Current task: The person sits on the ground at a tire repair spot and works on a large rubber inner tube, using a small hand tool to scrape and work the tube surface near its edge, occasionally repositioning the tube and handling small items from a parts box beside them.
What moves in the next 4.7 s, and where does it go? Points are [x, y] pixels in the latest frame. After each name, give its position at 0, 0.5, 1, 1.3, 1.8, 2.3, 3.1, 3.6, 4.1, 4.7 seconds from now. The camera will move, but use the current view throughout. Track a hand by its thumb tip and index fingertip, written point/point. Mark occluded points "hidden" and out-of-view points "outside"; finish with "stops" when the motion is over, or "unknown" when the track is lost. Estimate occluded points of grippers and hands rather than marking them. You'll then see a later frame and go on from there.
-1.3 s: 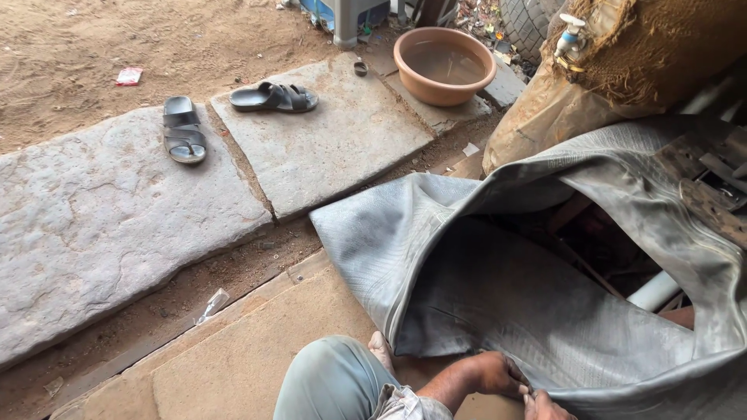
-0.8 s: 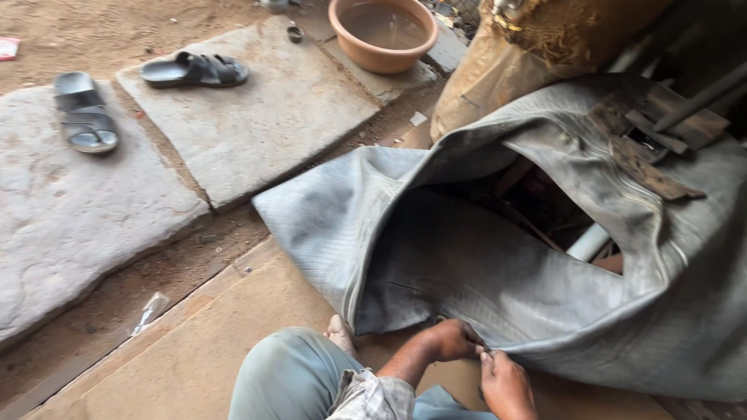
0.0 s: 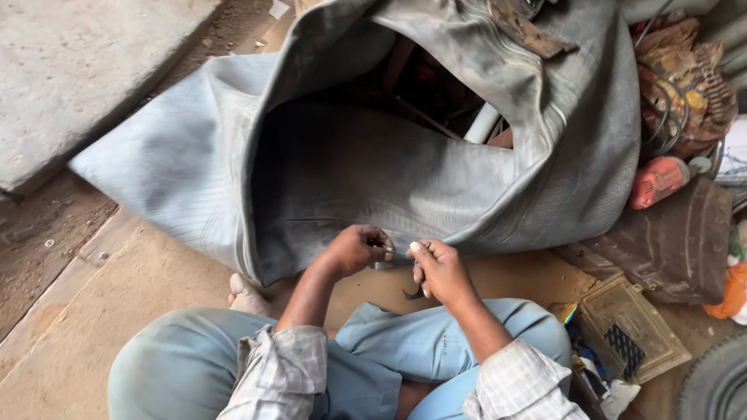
large grey rubber inner tube: [385, 157] [411, 142] [409, 139] [405, 151] [400, 163] [394, 154] stops
small metal valve tool: [417, 247] [420, 236] [415, 235] [412, 238] [417, 244] [412, 239] [404, 241] stops
left hand: [390, 258]/[391, 250] [378, 233]/[372, 225] [381, 234]/[375, 227] [389, 228]/[377, 219] [387, 261]/[386, 248] [392, 244]/[389, 235] stops
right hand: [415, 248]/[409, 258] [417, 237]/[405, 237] [412, 239]/[399, 234] [414, 245]/[406, 234] [417, 244]/[414, 240] [414, 243]/[411, 235] [403, 244]/[403, 238] stops

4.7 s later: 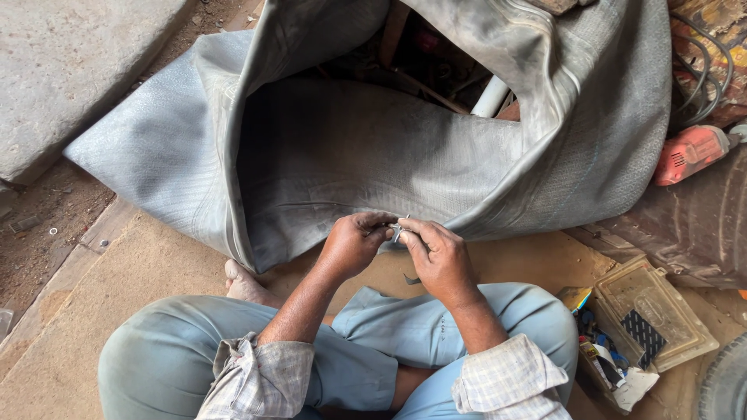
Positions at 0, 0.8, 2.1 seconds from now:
small metal valve tool: [403, 225] [441, 213] [399, 231]
left hand: [392, 231]/[392, 218] [329, 185]/[320, 170] [368, 283]/[359, 286]
right hand: [403, 232]/[403, 221] [437, 222]/[437, 215] [408, 233]/[404, 230]

